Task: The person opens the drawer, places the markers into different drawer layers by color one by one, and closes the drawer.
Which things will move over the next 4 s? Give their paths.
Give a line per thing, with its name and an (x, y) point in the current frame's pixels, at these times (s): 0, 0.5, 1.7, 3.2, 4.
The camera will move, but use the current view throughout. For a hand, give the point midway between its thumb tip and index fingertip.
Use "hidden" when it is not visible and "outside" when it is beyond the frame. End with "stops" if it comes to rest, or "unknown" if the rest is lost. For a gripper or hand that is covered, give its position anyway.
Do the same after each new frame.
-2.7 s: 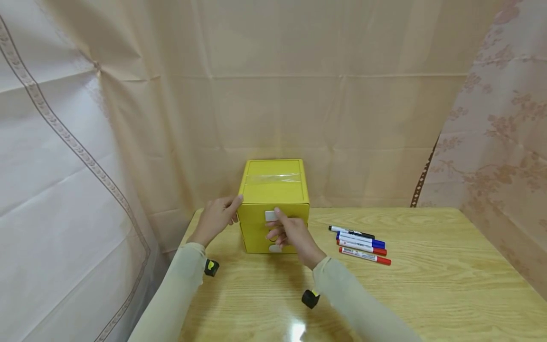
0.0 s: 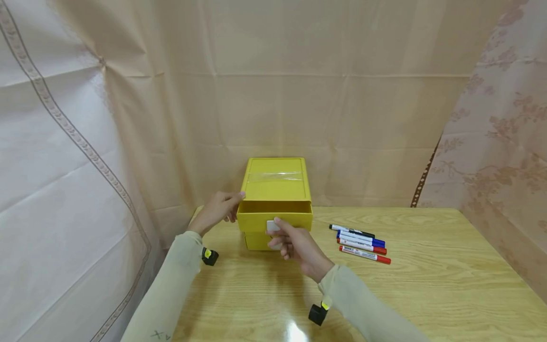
yellow top drawer with white handle: (274, 219) (274, 223) (273, 234) stops
right hand: (272, 227) (272, 236) (270, 260) (305, 283) (362, 254)

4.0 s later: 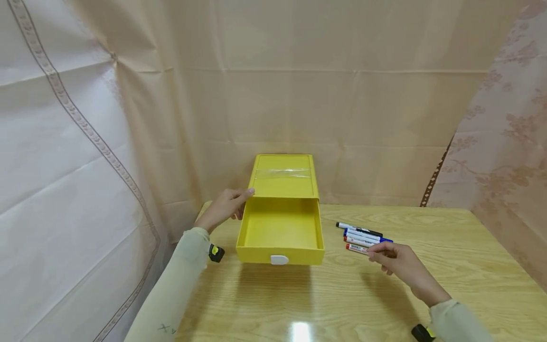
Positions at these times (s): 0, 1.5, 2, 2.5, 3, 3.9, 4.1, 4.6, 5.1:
red-capped whiteboard marker: (369, 252) (371, 254) (372, 255) (372, 250) (374, 250) (373, 238) (373, 236) (371, 231) (369, 229)
right hand: (369, 253) (384, 262) (386, 265) (386, 262) (385, 260) (386, 252) (385, 250) (384, 244) (382, 240)

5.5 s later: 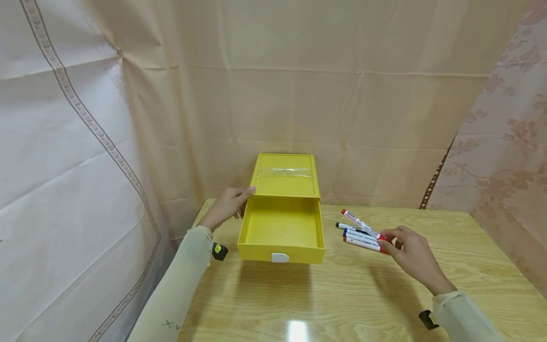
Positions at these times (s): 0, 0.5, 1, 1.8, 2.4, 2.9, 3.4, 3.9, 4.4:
red-capped whiteboard marker: (366, 227) (363, 224) (360, 223) (352, 221) (346, 220) (336, 220) (324, 221) (314, 221) (300, 225)
right hand: (379, 239) (378, 237) (374, 235) (367, 233) (361, 232) (352, 231) (340, 232) (330, 233) (318, 236)

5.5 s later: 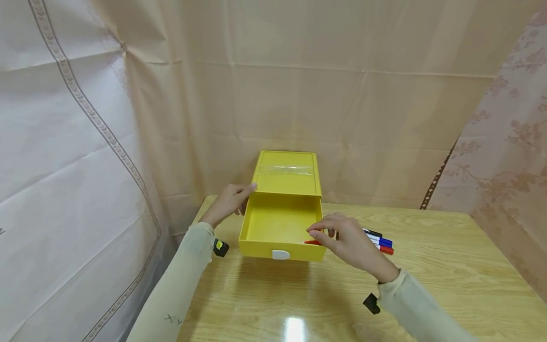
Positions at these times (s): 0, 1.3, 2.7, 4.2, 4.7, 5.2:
right hand: (310, 234) (345, 233) (383, 251) (386, 257) (379, 256) (382, 258)

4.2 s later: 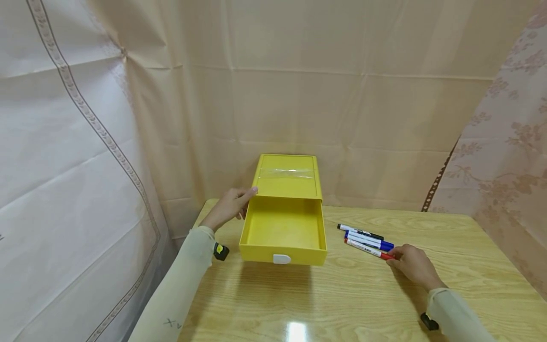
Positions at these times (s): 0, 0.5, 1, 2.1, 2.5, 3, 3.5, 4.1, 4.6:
red-capped whiteboard marker: (369, 250) (368, 251) (370, 252) (371, 246) (371, 244) (368, 237) (365, 234) (361, 231) (358, 228)
right hand: (388, 260) (381, 259) (383, 261) (383, 258) (383, 256) (382, 251) (379, 246) (374, 243) (371, 241)

